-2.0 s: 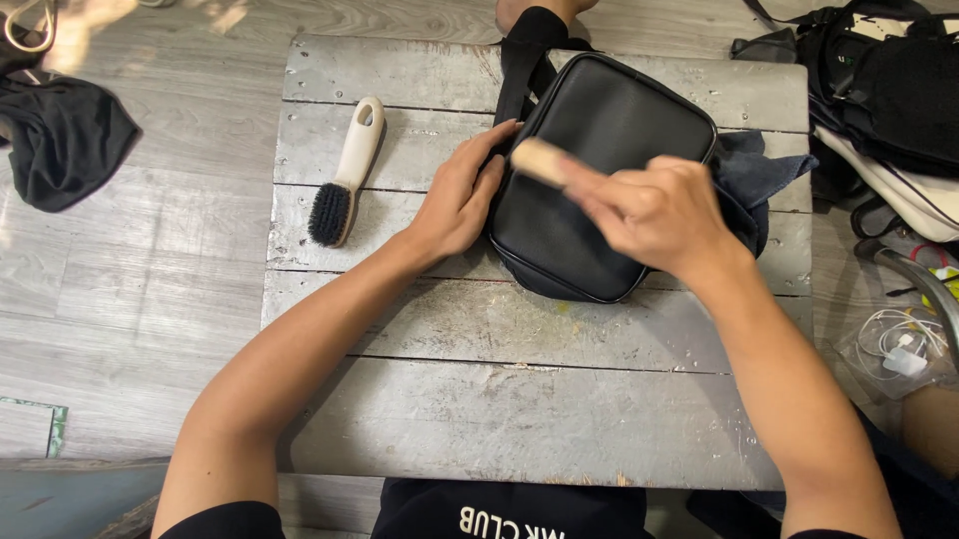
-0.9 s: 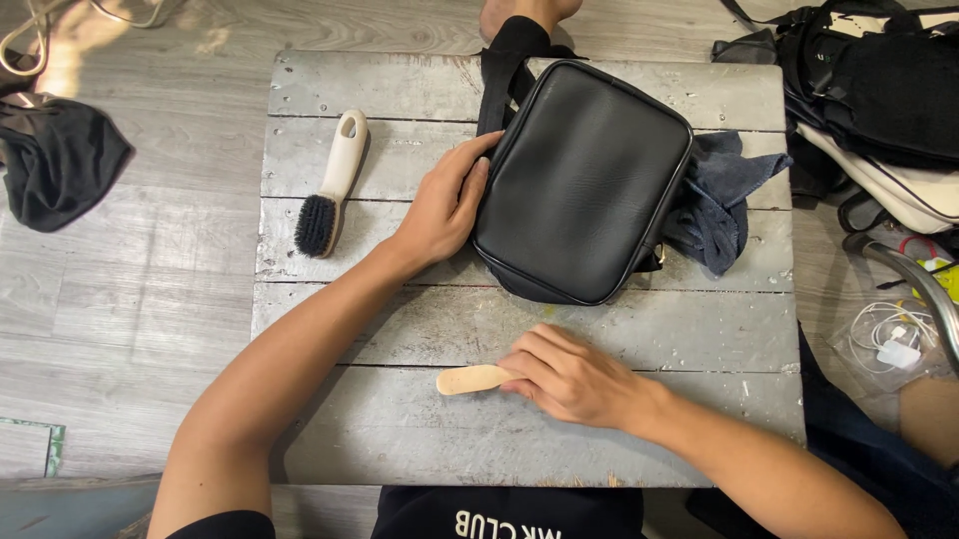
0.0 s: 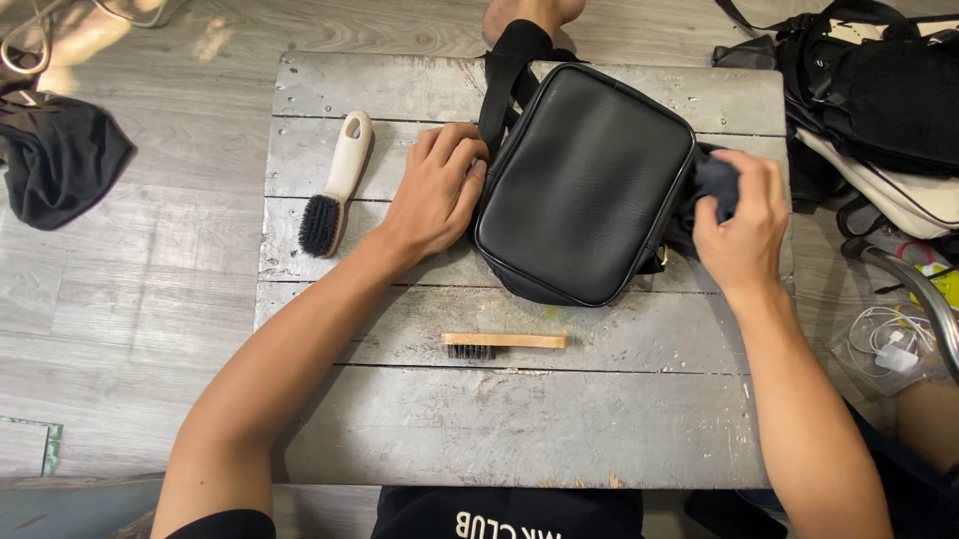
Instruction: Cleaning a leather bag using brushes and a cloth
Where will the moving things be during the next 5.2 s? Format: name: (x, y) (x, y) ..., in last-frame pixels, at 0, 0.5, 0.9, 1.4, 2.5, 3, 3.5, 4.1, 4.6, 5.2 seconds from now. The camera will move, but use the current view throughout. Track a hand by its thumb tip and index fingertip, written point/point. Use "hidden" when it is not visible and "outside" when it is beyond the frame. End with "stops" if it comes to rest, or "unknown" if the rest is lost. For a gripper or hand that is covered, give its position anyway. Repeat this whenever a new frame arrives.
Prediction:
dark blue-grey cloth: (715, 189) (564, 123) (522, 167) (551, 174) (644, 190) (662, 95) (541, 85) (487, 251) (739, 201) (739, 173)
left hand: (482, 168)/(487, 155) (488, 163)/(476, 179) (486, 159)/(475, 177) (485, 160)/(475, 178) (487, 161)/(471, 182) (489, 164)/(472, 182) (489, 165)/(472, 178) (490, 164)/(470, 178) (480, 158)/(465, 160) (347, 214)/(313, 225)
right hand: (718, 195)/(720, 152) (585, 142)/(541, 120) (538, 192)/(510, 161) (574, 169)/(539, 148) (660, 219)/(624, 184) (666, 103)/(649, 73) (556, 79)/(520, 59) (523, 268)/(478, 264) (739, 191)/(735, 149) (722, 170)/(742, 135)

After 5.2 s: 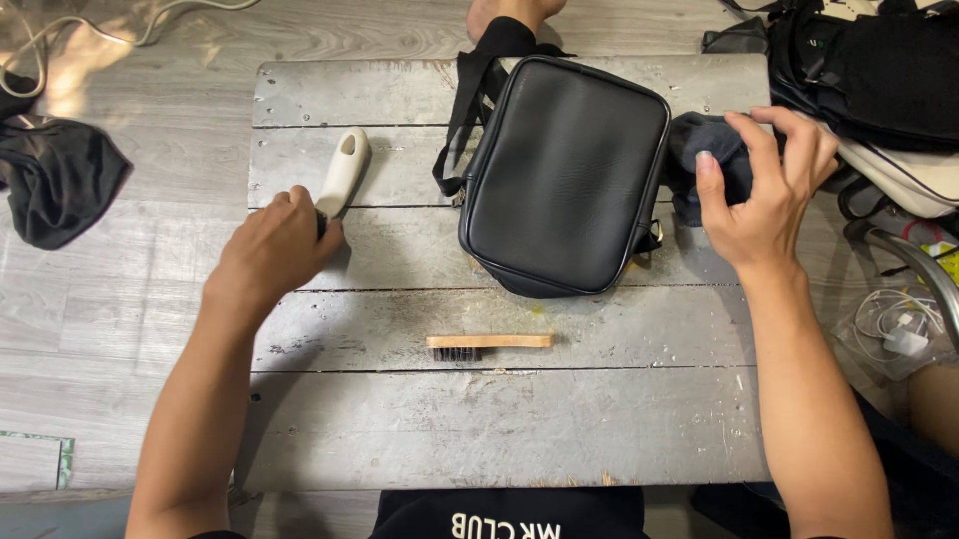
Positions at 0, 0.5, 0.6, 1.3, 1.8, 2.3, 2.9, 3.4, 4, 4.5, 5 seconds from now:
black leather bag: (565, 177) (565, 177) (565, 177) (561, 176) (530, 169) (527, 175) (525, 172) (525, 171) (529, 172) stops
white-handled brush: (330, 202) (520, 253) (545, 254) (674, 154) (578, 220) (659, 173) (650, 176) (645, 180) (604, 206) (581, 216) (539, 264)
left hand: (335, 219)/(302, 232) (486, 250)/(482, 235) (526, 242)/(518, 240) (483, 193)/(439, 204) (452, 151)/(434, 111) (463, 182)/(460, 117) (467, 179)/(462, 119) (465, 178)/(459, 120) (465, 179)/(462, 119) (472, 179)/(463, 117) (473, 183)/(465, 123)
right hand: (703, 155)/(723, 117) (540, 310)/(552, 262) (545, 283)/(555, 241) (678, 178)/(673, 170) (586, 239)/(591, 208) (680, 195)/(674, 159) (655, 209)/(650, 175) (649, 208)/(642, 172) (611, 237)/(601, 202) (588, 251)/(574, 213) (553, 292)/(528, 259)

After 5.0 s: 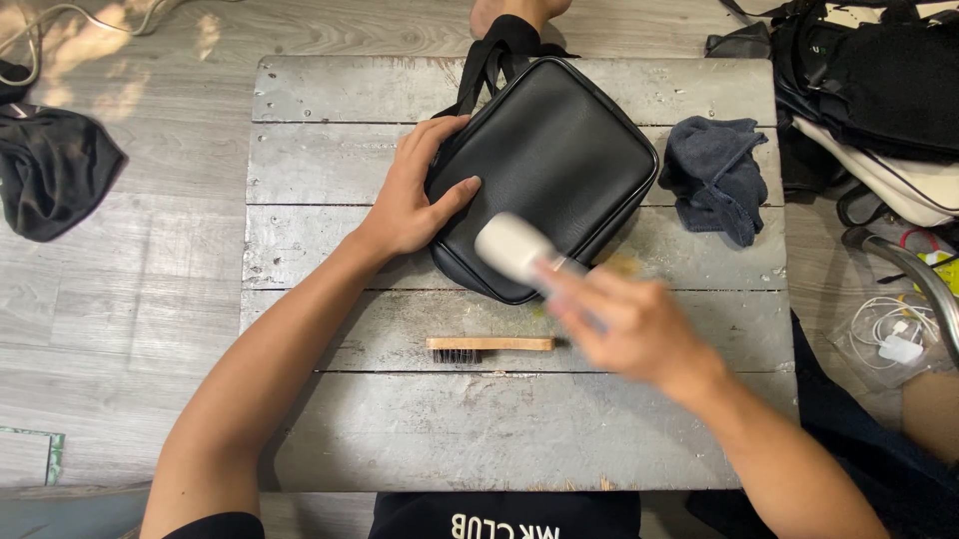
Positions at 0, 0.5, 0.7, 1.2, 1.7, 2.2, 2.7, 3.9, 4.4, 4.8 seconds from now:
white-handled brush: (542, 268) (520, 294) (614, 200) (613, 193) (626, 178) (649, 164) (655, 156) (535, 264) (555, 232) (525, 257)
left hand: (477, 185)/(470, 123) (479, 182)/(472, 120) (478, 187)/(471, 127) (480, 189)/(472, 125) (482, 192)/(475, 128) (485, 198)/(481, 134) (487, 200)/(483, 133) (484, 202)/(480, 136) (480, 183)/(481, 129) (452, 143)/(467, 140)
right hand: (556, 296)/(531, 262) (535, 322)/(510, 295) (614, 233)/(605, 198) (613, 226)/(604, 191) (625, 212)/(617, 175) (641, 197)/(641, 155) (646, 191)/(647, 148) (558, 290)/(542, 257) (575, 262)/(564, 225) (542, 275)/(528, 240)

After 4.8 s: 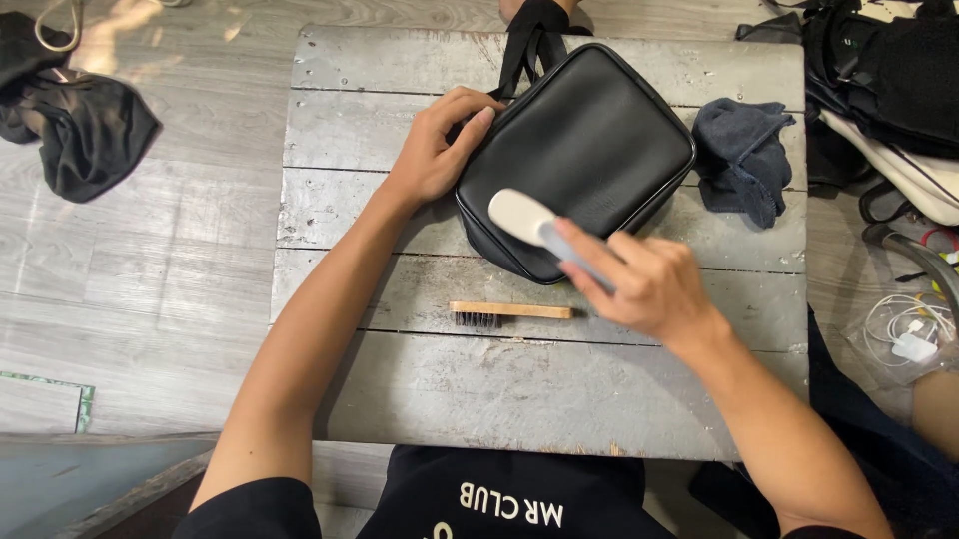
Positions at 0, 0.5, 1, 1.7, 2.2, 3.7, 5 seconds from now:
white-handled brush: (551, 235) (548, 228) (556, 217) (644, 155) (567, 210) (591, 183) (533, 225)
left hand: (489, 116)/(502, 114) (489, 121)/(499, 118) (487, 115)/(495, 114) (490, 114)/(498, 113) (493, 113)/(501, 113) (505, 134)/(519, 124) (496, 120)/(506, 121)
right hand: (566, 254)/(556, 218) (561, 257)/(551, 228) (565, 247)/(561, 216) (646, 182)/(656, 142) (578, 236)/(570, 211) (614, 207)/(595, 177) (558, 246)/(535, 210)

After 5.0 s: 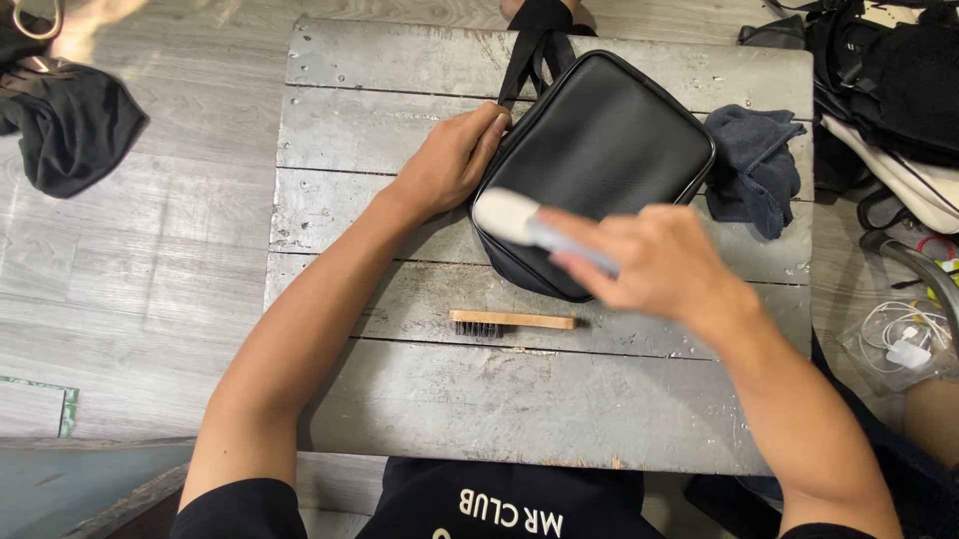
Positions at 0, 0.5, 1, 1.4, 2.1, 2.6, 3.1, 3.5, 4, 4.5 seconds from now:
white-handled brush: (539, 231) (580, 169) (658, 73) (596, 117) (529, 250) (556, 231) (561, 273) (580, 288) (639, 292) (735, 129)
left hand: (503, 123)/(512, 124) (503, 127)/(504, 129) (503, 125)/(504, 129) (504, 123)/(505, 129) (504, 122)/(517, 120) (520, 148)/(514, 127) (519, 148)/(509, 133) (525, 155)/(509, 131) stops
right hand: (565, 252)/(541, 216) (593, 184)/(582, 143) (660, 90)/(674, 46) (604, 148)/(592, 102) (552, 274)/(525, 247) (577, 264)/(550, 231) (590, 298)/(560, 260) (610, 313)/(581, 275) (687, 323)/(645, 289) (743, 162)/(756, 113)

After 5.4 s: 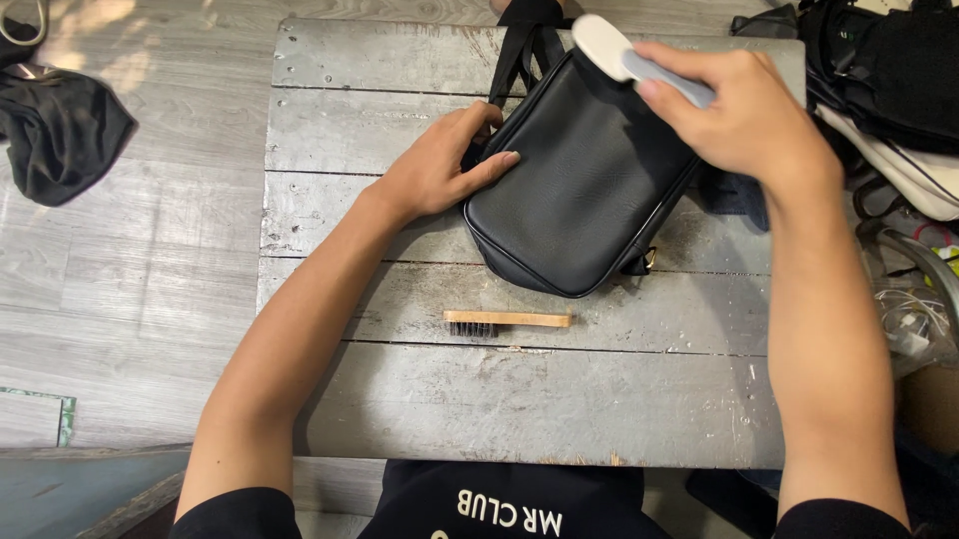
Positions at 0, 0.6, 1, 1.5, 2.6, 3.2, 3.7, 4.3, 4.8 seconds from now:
white-handled brush: (635, 64) (695, 99) (584, 112) (581, 190) (612, 223) (574, 257) (429, 106) (427, 115) (409, 132)
dark blue-grey cloth: (734, 190) (734, 190) (734, 190) (734, 190) (734, 190) (734, 190) (749, 144) (758, 162) (732, 185)
left hand: (513, 157)/(500, 132) (516, 157)/(500, 132) (515, 158)/(500, 129) (497, 133)/(501, 123) (502, 132)/(506, 124) (569, 273)/(573, 216) (420, 117)/(415, 100) (443, 118)/(395, 126) (511, 164)/(523, 130)
right hand: (656, 98)/(646, 45) (715, 127)/(711, 80) (604, 148)/(591, 94) (600, 206)/(579, 167) (621, 250)/(617, 196) (575, 271)/(567, 236) (721, 146)/(784, 106) (767, 137)/(792, 112) (766, 145)/(752, 181)

